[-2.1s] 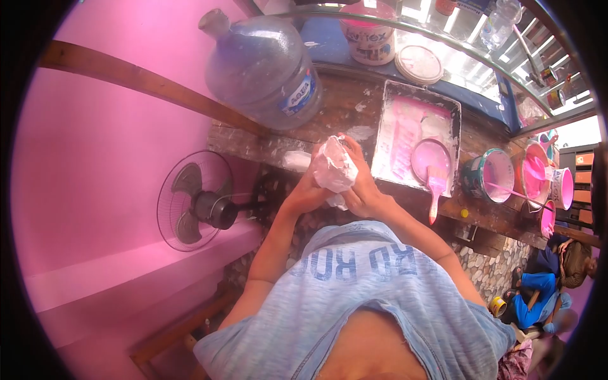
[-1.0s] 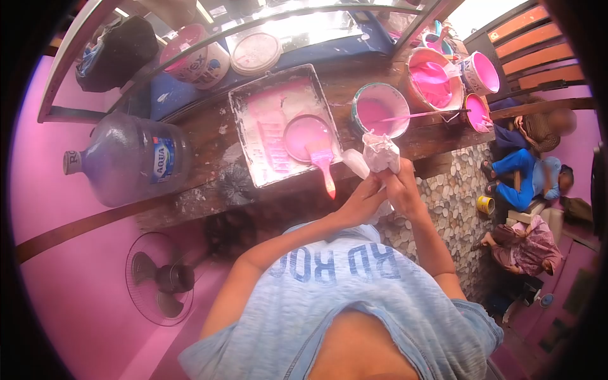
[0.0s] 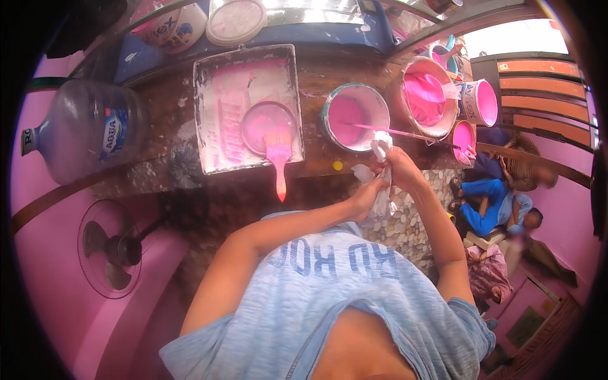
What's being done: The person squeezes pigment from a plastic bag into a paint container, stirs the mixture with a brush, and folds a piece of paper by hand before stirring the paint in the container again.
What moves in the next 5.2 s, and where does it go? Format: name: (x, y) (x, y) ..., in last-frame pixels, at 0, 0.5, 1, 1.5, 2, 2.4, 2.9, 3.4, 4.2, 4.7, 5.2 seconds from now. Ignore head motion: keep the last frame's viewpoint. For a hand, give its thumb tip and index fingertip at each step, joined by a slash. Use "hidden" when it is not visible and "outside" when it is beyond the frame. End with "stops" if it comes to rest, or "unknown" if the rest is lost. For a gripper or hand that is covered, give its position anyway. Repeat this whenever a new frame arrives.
crumpled plastic bag of white pigment: (382, 163) (376, 152) (374, 147) (373, 145) (368, 144) (364, 141) (367, 141) stops
left hand: (386, 182)/(393, 187) (387, 174)/(392, 178) (386, 171)/(392, 177) (385, 174)/(391, 175) (384, 169)/(391, 177) (383, 164)/(390, 172) (383, 161)/(390, 171) (382, 163)/(390, 169) stops
right hand: (380, 155)/(374, 156) (367, 144)/(365, 152) (369, 140)/(362, 145) (377, 128)/(363, 140) (367, 130)/(363, 141) (361, 131)/(357, 136) (362, 132)/(356, 133) (373, 120)/(361, 134) (376, 125)/(364, 133) (368, 126)/(361, 137) (365, 126)/(361, 139)

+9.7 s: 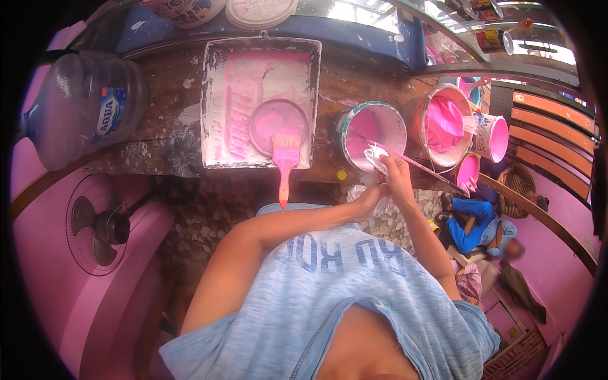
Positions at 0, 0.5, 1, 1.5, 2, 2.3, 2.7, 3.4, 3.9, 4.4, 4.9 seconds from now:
crumpled plastic bag of white pigment: (377, 162) (377, 161) (377, 161) (378, 160) (380, 160) (383, 166) (375, 190) (96, 205) (64, 201) (68, 164) (74, 155)
left hand: (387, 189)/(398, 193) (389, 187)/(398, 188) (389, 186)/(396, 185) (388, 184)/(397, 185) (390, 183)/(399, 189) (391, 193)/(395, 183) (386, 215)/(388, 179) (120, 219)/(97, 207) (70, 201)/(71, 200) (73, 167)/(73, 163) (80, 161)/(79, 161)
right hand: (380, 155)/(374, 154) (374, 157)/(371, 159) (373, 158)/(370, 158) (372, 161)/(370, 157) (375, 162)/(374, 153) (384, 178)/(384, 155) (389, 199)/(386, 173) (98, 236)/(84, 223) (62, 214)/(56, 209) (63, 177)/(62, 170) (71, 163)/(69, 160)

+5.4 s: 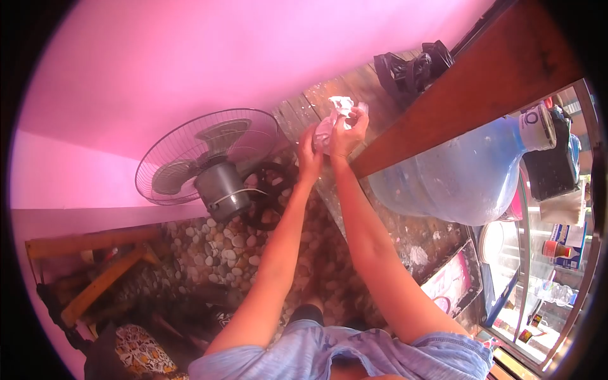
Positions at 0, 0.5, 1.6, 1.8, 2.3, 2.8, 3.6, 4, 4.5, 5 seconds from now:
crumpled plastic bag of white pigment: (334, 119) (356, 112) (334, 156) stops
left hand: (323, 142)/(314, 124) (338, 115)/(346, 98) (322, 279)/(326, 269) (308, 296)/(307, 292) (362, 336)/(361, 329) (359, 338)/(358, 332) stops
right hand: (345, 113)/(351, 110) (336, 127)/(346, 119) outside (464, 375)/(462, 371) (460, 377)/(462, 374) (464, 376)/(465, 374) (463, 375)/(463, 373) (466, 375)/(467, 373) (460, 378)/(461, 377) (455, 378)/(457, 377)

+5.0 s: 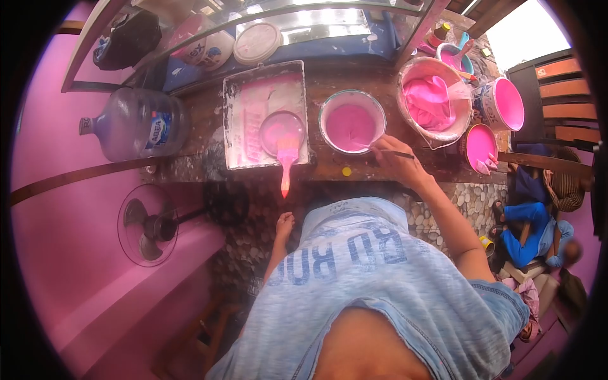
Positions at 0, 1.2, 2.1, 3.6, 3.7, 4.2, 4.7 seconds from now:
long thin stirring brush: (383, 150) (382, 132) (397, 130) (390, 147) (392, 139) (399, 131) (389, 137)
right hand: (375, 151)/(375, 147) (377, 133)/(378, 130) (389, 131)/(388, 128) (383, 149)/(384, 144) (388, 139)/(388, 136) (393, 132)/(393, 129) (382, 135)/(381, 131)

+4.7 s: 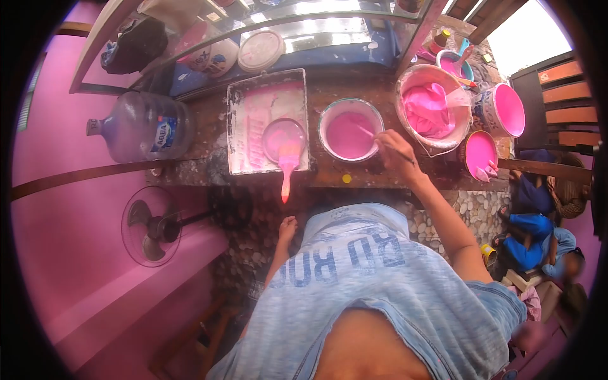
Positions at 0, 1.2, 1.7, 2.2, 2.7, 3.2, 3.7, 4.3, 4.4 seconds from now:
long thin stirring brush: (386, 144) (384, 142) (380, 151) (374, 172) (400, 165) (406, 158) (401, 167) (404, 151) (410, 158)
teal and white paint container: (351, 130) (364, 139) stops
left hand: (296, 220)/(295, 217) (340, 147)/(334, 136) (344, 157)/(336, 143) (338, 161)/(331, 146) (340, 157)/(331, 141) stops
right hand: (379, 143)/(378, 139) (384, 144)/(386, 142) (379, 152)/(379, 149) (368, 173)/(367, 166) (396, 166)/(395, 161) (402, 158)/(401, 156) (396, 162)/(396, 162) (401, 150)/(399, 149) (404, 153)/(401, 154)

